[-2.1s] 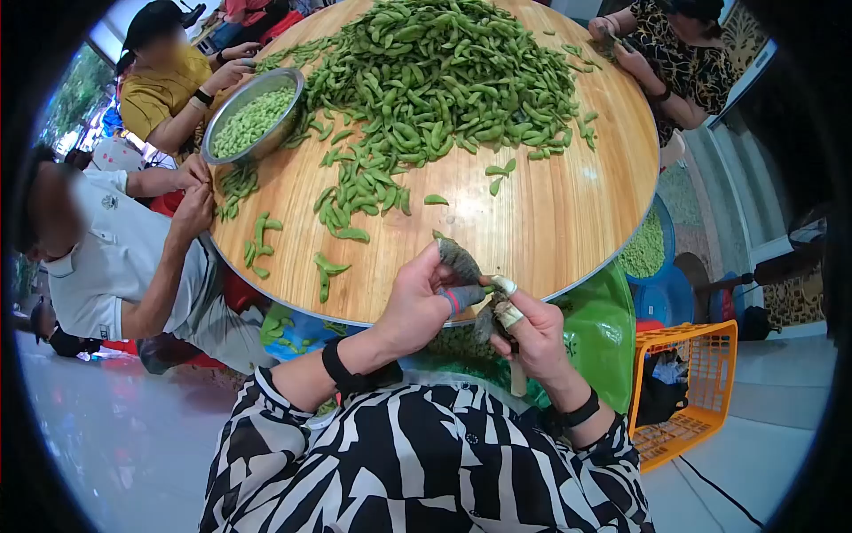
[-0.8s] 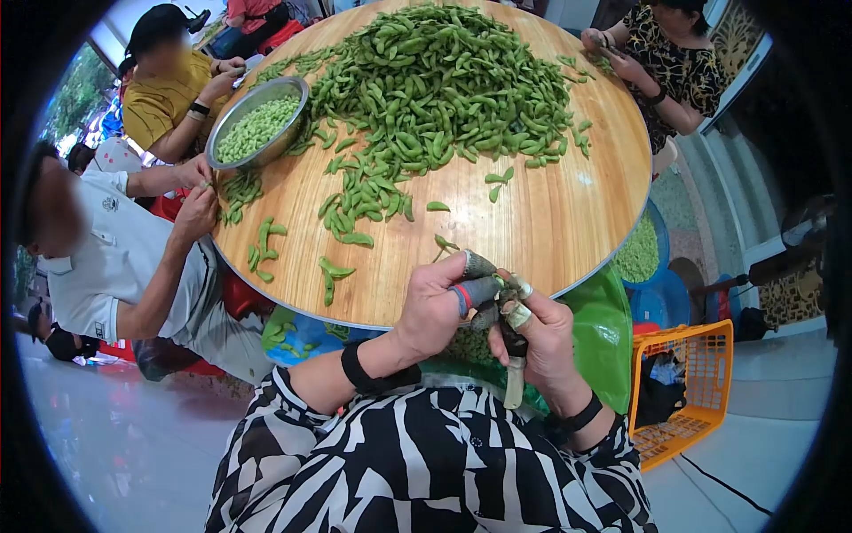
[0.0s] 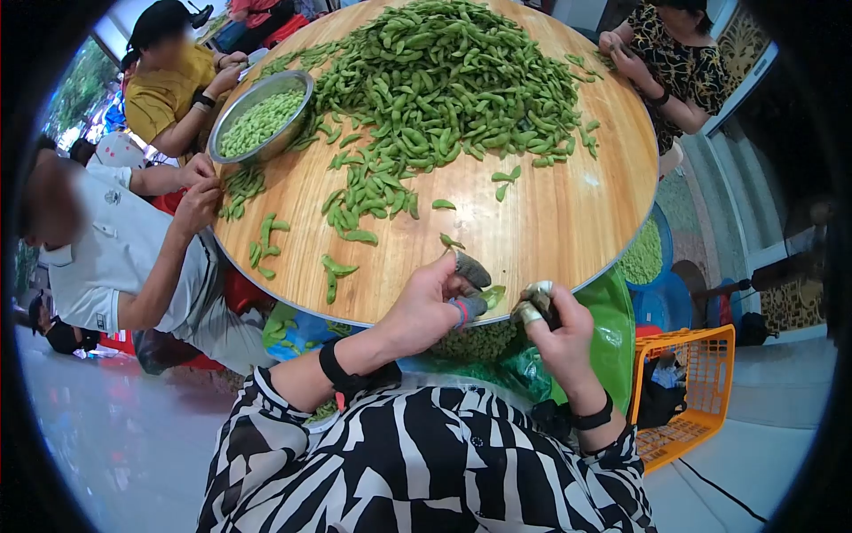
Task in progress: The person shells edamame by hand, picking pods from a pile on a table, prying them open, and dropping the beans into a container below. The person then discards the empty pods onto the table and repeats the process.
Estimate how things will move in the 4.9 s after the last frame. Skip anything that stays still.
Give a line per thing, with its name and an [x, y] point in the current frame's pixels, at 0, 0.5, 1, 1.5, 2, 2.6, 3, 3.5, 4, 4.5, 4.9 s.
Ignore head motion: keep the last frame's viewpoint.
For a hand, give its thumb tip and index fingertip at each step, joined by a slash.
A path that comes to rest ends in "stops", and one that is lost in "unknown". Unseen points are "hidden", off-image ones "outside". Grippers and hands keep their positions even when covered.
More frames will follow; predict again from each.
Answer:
small knife with pale handle: [541, 310] [507, 344] [520, 349] [516, 346] [512, 345] [536, 325] [523, 345] [536, 338] [537, 327] [528, 336] [517, 344]
green edamame pod: [447, 240] [447, 240] [451, 243] [495, 273] [495, 277] [517, 311] hidden hidden hidden hidden hidden
bunch of edamame pods: [362, 201] [362, 201] [362, 201] [362, 201] [362, 201] [362, 201] [362, 201] [362, 201] [429, 199] [442, 200] [442, 200]
left hand: [481, 307]/[485, 280] [408, 304]/[418, 286] [447, 252]/[447, 235] [489, 279]/[488, 254] [485, 283]/[482, 255] [509, 304]/[513, 284] [459, 264]/[467, 254] [304, 243]/[305, 222] [413, 212]/[409, 209] [402, 237]/[401, 229] [452, 257]/[457, 250]
right hand: [524, 312]/[526, 294] [496, 355]/[492, 342] [512, 328]/[495, 317] [517, 293]/[495, 266] [507, 302]/[493, 268] [519, 326]/[515, 299] [511, 352]/[505, 331] [524, 344]/[515, 322] [525, 327]/[509, 292] [529, 307]/[505, 290] [508, 304]/[484, 289]

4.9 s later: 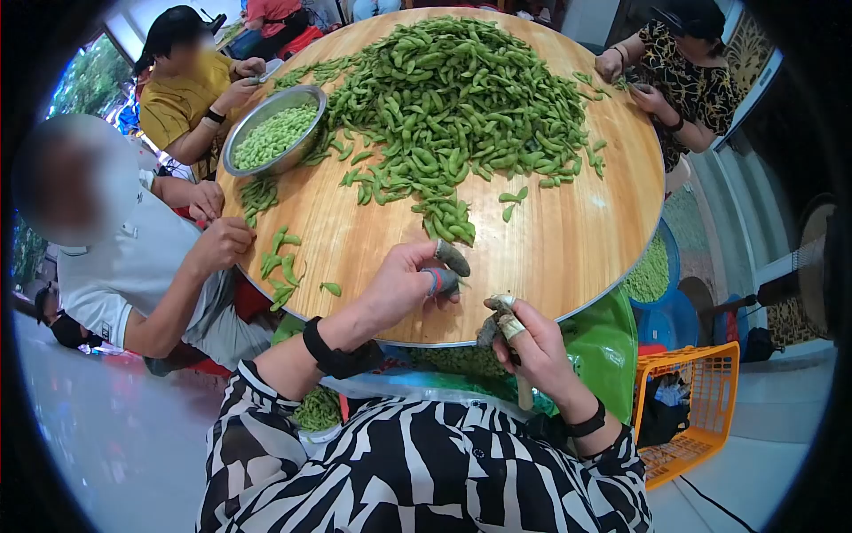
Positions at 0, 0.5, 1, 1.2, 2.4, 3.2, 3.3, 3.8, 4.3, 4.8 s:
small knife with pale handle: [518, 362] [522, 366] [525, 370] [530, 372] [532, 365] [527, 368] [530, 366] [523, 365] [524, 364] [536, 376]
green edamame pod: [450, 276] [489, 294] [508, 305] [509, 306] hidden hidden hidden hidden hidden hidden
green edamame pod: hidden hidden hidden hidden hidden hidden hidden [438, 249] [476, 271] [523, 300]
green edamame pod: hidden [453, 261] [453, 261] [453, 261] [453, 261] [453, 261] [453, 261] [453, 261] [492, 266] [457, 266]
left hand: [458, 277]/[463, 271] [485, 304]/[483, 286] [496, 314]/[500, 297] [501, 314]/[500, 293] [386, 265]/[396, 254] [423, 235]/[428, 227] [424, 234]/[426, 226] [419, 253]/[421, 240] [470, 277]/[470, 268] [507, 309]/[518, 295]
right hand: [511, 324]/[487, 309] [518, 326]/[498, 306] [522, 328]/[504, 299] [524, 329]/[506, 298] [516, 369]/[515, 348] [518, 347]/[503, 323] [523, 334]/[502, 312] [517, 333]/[497, 308] [523, 314]/[504, 288] [541, 321]/[519, 293]

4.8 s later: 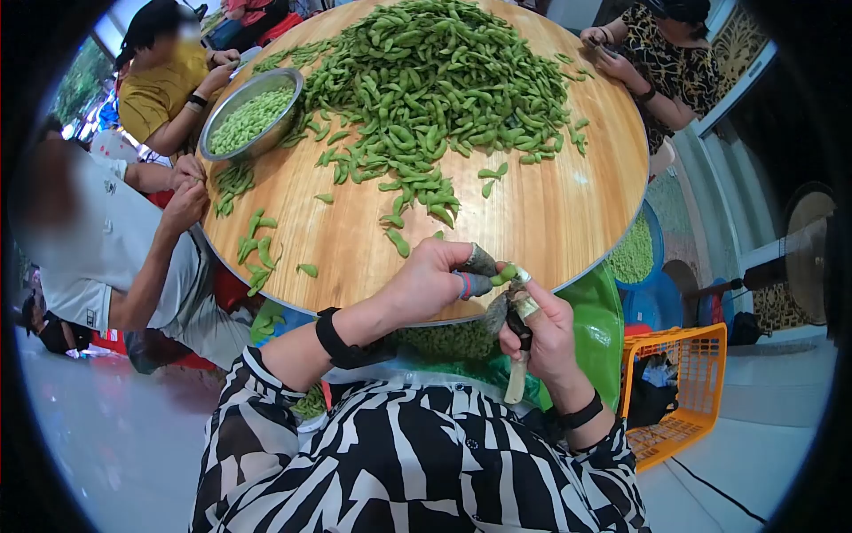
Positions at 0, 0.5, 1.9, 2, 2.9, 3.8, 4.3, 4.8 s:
small knife with pale handle: [520, 354] [533, 362] [538, 330] [532, 336] [530, 345] [519, 355] [528, 365] [523, 374]
green edamame pod: [505, 274] [518, 293] [515, 321] [513, 329] hidden hidden hidden hidden
green edamame pod: [398, 243] [398, 243] [398, 243] [398, 243] [393, 249] [504, 281] [515, 291] [508, 291]
left hand: [488, 284]/[499, 270] [496, 289]/[509, 287] [497, 333]/[496, 323] [492, 340]/[493, 331] [383, 255]/[392, 243] [490, 287]/[493, 255] [500, 269]/[501, 253] [489, 295]/[507, 279]
right hand: [523, 296]/[500, 268] [531, 303]/[505, 285] [525, 331]/[532, 309] [522, 338]/[528, 320] [523, 335]/[514, 316] [517, 304]/[497, 273] [527, 306]/[504, 278] [519, 314]/[499, 280]

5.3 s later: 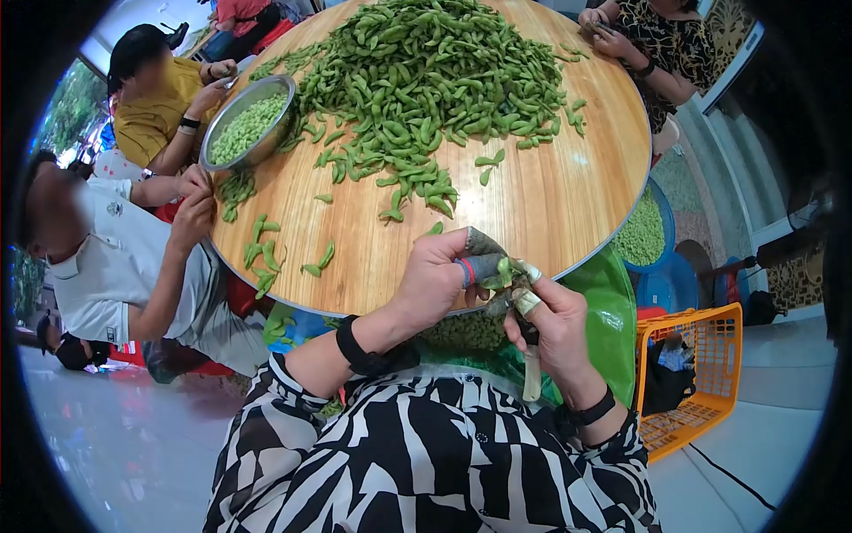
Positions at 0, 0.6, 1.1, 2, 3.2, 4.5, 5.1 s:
small knife with pale handle: [531, 352] [545, 305] [551, 330] [522, 320] [529, 339] [536, 313] [547, 322]
green edamame pod: [501, 276] [508, 301] [504, 307] hidden hidden hidden hidden
green edamame pod: hidden hidden hidden hidden [412, 209] [523, 289] [527, 313]
left hand: [497, 264]/[502, 258] [497, 300]/[512, 290] [493, 299]/[496, 284] [494, 325]/[493, 301] [407, 218]/[411, 205] [516, 286]/[517, 260] [516, 320]/[526, 293]
right hand: [522, 296]/[506, 267] [523, 302]/[528, 284] [529, 327]/[534, 310] [507, 325]/[520, 315] [522, 301]/[499, 283] [530, 305]/[525, 273] [528, 328]/[529, 313]

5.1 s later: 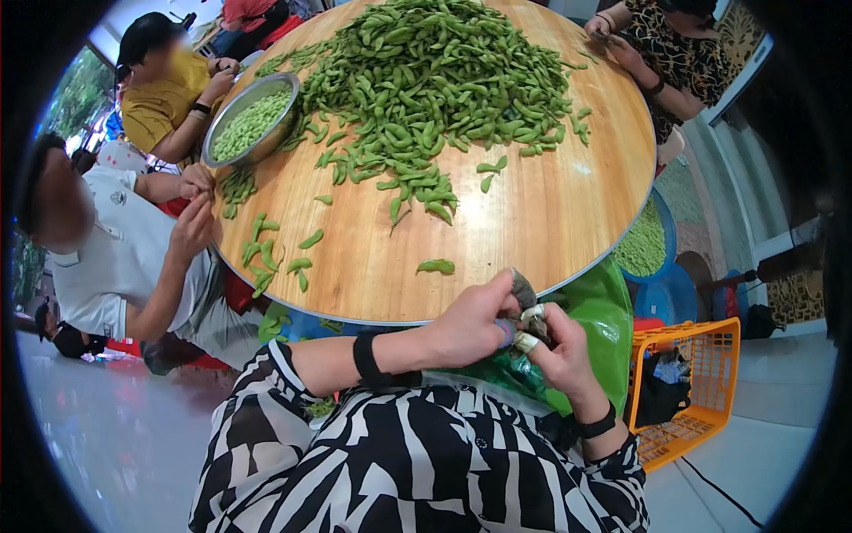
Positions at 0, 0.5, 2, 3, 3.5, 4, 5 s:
small knife with pale handle: [542, 333] [529, 360] [543, 334] [519, 351] [533, 346] [549, 328] [538, 344]
green edamame pod: hidden hidden hidden [501, 272] [513, 288] [494, 290] hidden
left hand: [510, 331]/[522, 303] [489, 342]/[498, 325] [390, 208]/[385, 197] [489, 277]/[489, 252] [497, 281]/[498, 269] [485, 294]/[488, 281] [442, 214]/[444, 202]
right hand: [522, 338]/[524, 323] [515, 365]/[515, 342] [520, 342]/[525, 333] [519, 299]/[496, 265] [528, 306]/[511, 279] [531, 328]/[533, 300] [531, 320]/[519, 295]

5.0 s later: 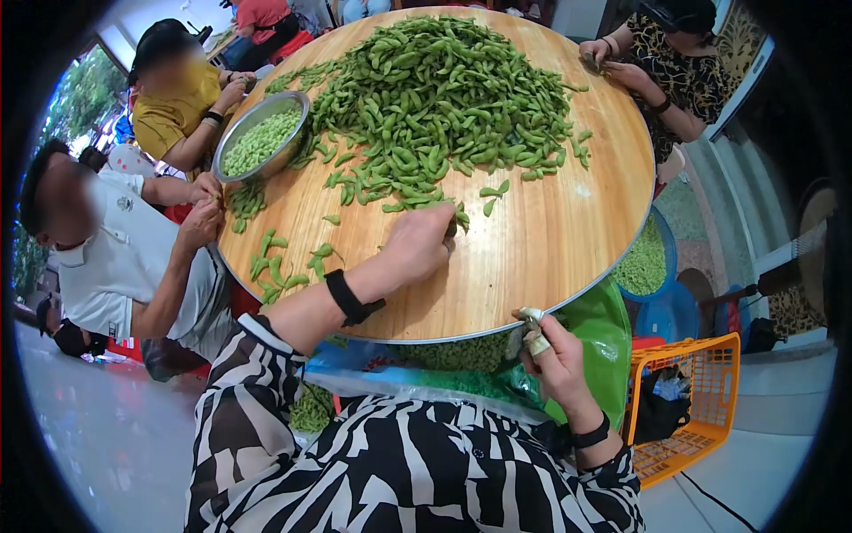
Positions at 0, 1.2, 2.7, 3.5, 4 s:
green edamame pod: [459, 220] [508, 307] hidden hidden hidden
left hand: [446, 237]/[448, 225] [496, 306]/[509, 300] [340, 186]/[332, 178] [413, 233]/[415, 218] [416, 254]/[420, 238]
right hand: [530, 339]/[518, 316] [522, 327]/[505, 296] [520, 353]/[517, 332] [526, 342]/[516, 317] [521, 330]/[508, 305]

